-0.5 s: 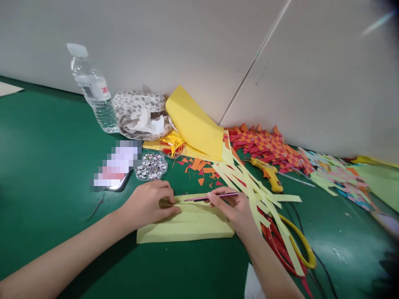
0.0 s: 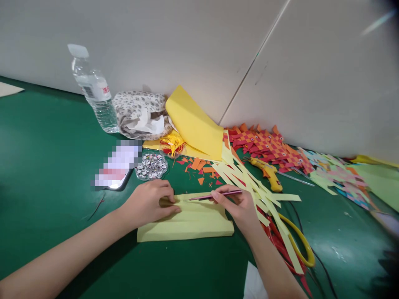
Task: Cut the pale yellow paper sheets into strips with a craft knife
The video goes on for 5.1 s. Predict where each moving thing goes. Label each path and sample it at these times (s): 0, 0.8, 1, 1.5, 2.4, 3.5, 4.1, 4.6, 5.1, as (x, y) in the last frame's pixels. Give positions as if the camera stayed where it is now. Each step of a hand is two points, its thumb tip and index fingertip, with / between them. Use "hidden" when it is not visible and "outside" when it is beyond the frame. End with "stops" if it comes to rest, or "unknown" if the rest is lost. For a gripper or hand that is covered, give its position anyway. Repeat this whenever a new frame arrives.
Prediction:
pink craft knife: (218, 195) (220, 196) (212, 197) (211, 197) (203, 196) (209, 196) (206, 196) (210, 195) (211, 193)
left hand: (182, 211)/(173, 207) (182, 210)/(174, 207) (182, 210)/(173, 208) (182, 210)/(173, 208) (183, 221)/(181, 228) (185, 222)/(181, 226) (184, 220)/(179, 225) (185, 219)/(180, 224) (185, 217)/(181, 222)
right hand: (216, 195)/(216, 200) (218, 195)/(219, 200) (212, 196)/(212, 201) (213, 196)/(213, 202) (196, 211)/(199, 216) (200, 209)/(205, 214) (203, 206)/(205, 213) (204, 205)/(207, 212) (204, 204)/(209, 210)

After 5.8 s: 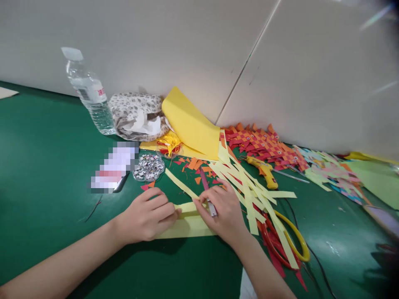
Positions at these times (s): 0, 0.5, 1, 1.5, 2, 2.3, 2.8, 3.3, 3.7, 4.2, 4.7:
pale yellow creased paper sheet: (185, 223) (185, 223) (185, 222) (182, 217) stops
pink craft knife: (208, 192) (209, 191) (210, 190) (240, 183) (228, 191) (223, 189) (227, 188) (220, 184) (228, 184) (223, 185) (222, 186)
left hand: (182, 213)/(177, 219) (182, 214)/(178, 219) (182, 213)/(180, 218) (176, 205)/(177, 207) (176, 204)/(172, 207) (176, 204)/(172, 208) (193, 195)/(193, 192) (191, 196)/(192, 195) (190, 205)/(191, 195) (186, 203)/(187, 205) (184, 202)/(185, 205)
right hand: (204, 200)/(206, 208) (206, 199)/(208, 207) (206, 199)/(209, 206) (261, 179)/(238, 177) (229, 181)/(234, 195) (228, 179)/(231, 193) (231, 178)/(233, 191) (219, 182)/(226, 187) (220, 183)/(228, 188) (221, 183)/(228, 189) (218, 185)/(225, 190)

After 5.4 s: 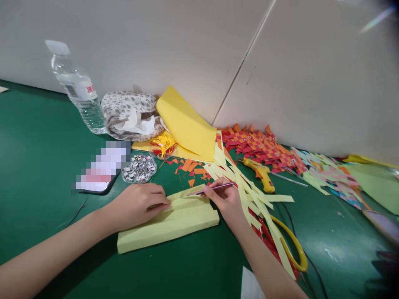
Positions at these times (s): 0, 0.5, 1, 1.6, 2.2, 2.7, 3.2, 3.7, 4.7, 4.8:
pink craft knife: (213, 189) (214, 188) (213, 189) (218, 188) (218, 187) (223, 186) (221, 186) (226, 183) (223, 184) (223, 184)
right hand: (209, 188)/(216, 193) (211, 187)/(218, 193) (210, 187)/(217, 192) (214, 186)/(220, 192) (214, 186)/(220, 191) (218, 185)/(225, 190) (218, 185)/(226, 189) (224, 181)/(233, 186) (220, 183)/(227, 189) (221, 183)/(228, 188)

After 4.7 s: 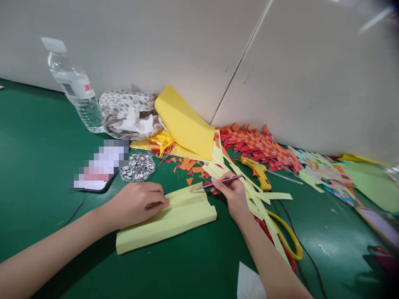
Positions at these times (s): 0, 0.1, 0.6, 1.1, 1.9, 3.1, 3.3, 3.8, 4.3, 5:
pink craft knife: (221, 182) (220, 182) (233, 182) (207, 187) (210, 186) (222, 182) (223, 182) (231, 182) (208, 187) (207, 188)
right hand: (217, 181)/(224, 187) (218, 181)/(226, 186) (230, 179)/(237, 185) (205, 185)/(213, 190) (207, 185)/(214, 190) (218, 181)/(226, 187) (220, 181)/(228, 187) (225, 180)/(233, 187) (204, 186)/(213, 191) (205, 185)/(214, 191)

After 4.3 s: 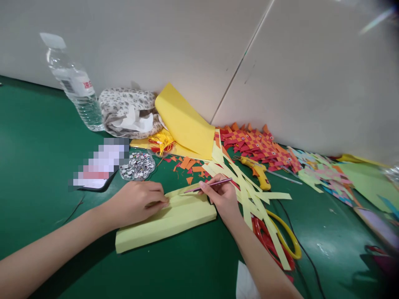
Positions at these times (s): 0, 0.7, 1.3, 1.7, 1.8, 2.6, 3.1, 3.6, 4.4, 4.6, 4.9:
pale yellow creased paper sheet: (168, 219) (168, 219) (168, 219) (168, 219) (168, 219) (168, 219) (169, 216) (159, 244) (153, 252) (155, 246) (150, 242)
pink craft knife: (209, 186) (207, 187) (209, 186) (210, 186) (209, 186) (225, 184) (218, 183) (218, 199) (212, 201) (217, 197) (214, 200)
pale yellow paper strip: hidden hidden hidden hidden hidden hidden (172, 186) (158, 208) (158, 211) (170, 200) (173, 196)
left hand: (169, 205)/(170, 209) (169, 205)/(170, 209) (169, 204)/(169, 209) (169, 204)/(170, 209) (169, 205)/(170, 209) (169, 204)/(170, 208) (169, 192)/(171, 185) (174, 199)/(172, 192) (179, 205)/(167, 213) (178, 207)/(167, 215) (176, 201)/(169, 211)
right hand: (205, 185)/(213, 190) (206, 184)/(214, 190) (206, 185)/(214, 190) (206, 185)/(214, 191) (206, 184)/(214, 190) (220, 179)/(228, 186) (215, 186)/(214, 187) (196, 197)/(209, 195) (190, 201)/(205, 199) (194, 202)/(210, 196) (189, 208)/(208, 203)

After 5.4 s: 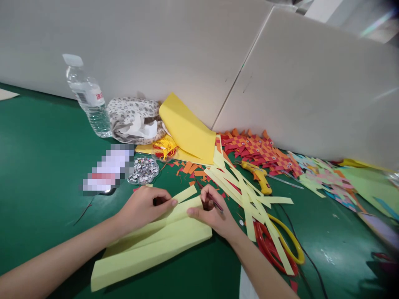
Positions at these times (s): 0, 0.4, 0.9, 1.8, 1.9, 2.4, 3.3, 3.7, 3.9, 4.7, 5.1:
pale yellow creased paper sheet: (155, 241) (154, 243) (153, 246) (156, 230) (154, 232) (154, 232) (149, 231) (148, 233) (153, 213) (180, 188) (179, 192)
pink craft knife: (215, 203) (214, 205) (213, 206) (225, 195) (218, 201) (201, 215) (228, 179) (237, 166) (236, 172) (203, 203) (207, 206)
pale yellow paper strip: (177, 199) (178, 200) (174, 200) (137, 176) (135, 181) (157, 204) (217, 167) (222, 166) (220, 169) hidden hidden
left hand: (181, 203)/(173, 215) (182, 206)/(173, 217) (182, 202)/(169, 217) (131, 153)/(154, 160) (129, 154)/(157, 157) (162, 184)/(185, 182) (165, 208)/(170, 196) (154, 221)/(155, 213) (158, 205)/(159, 202) (182, 204)/(180, 207) (168, 201)/(174, 197)
right hand: (193, 214)/(211, 206) (191, 218)/(209, 209) (190, 220)/(209, 210) (202, 202)/(222, 202) (194, 214)/(216, 208) (184, 212)/(197, 221) (217, 184)/(218, 193) (235, 176)/(237, 178) (225, 181)/(233, 184) (197, 209)/(199, 216) (194, 211)/(199, 213)

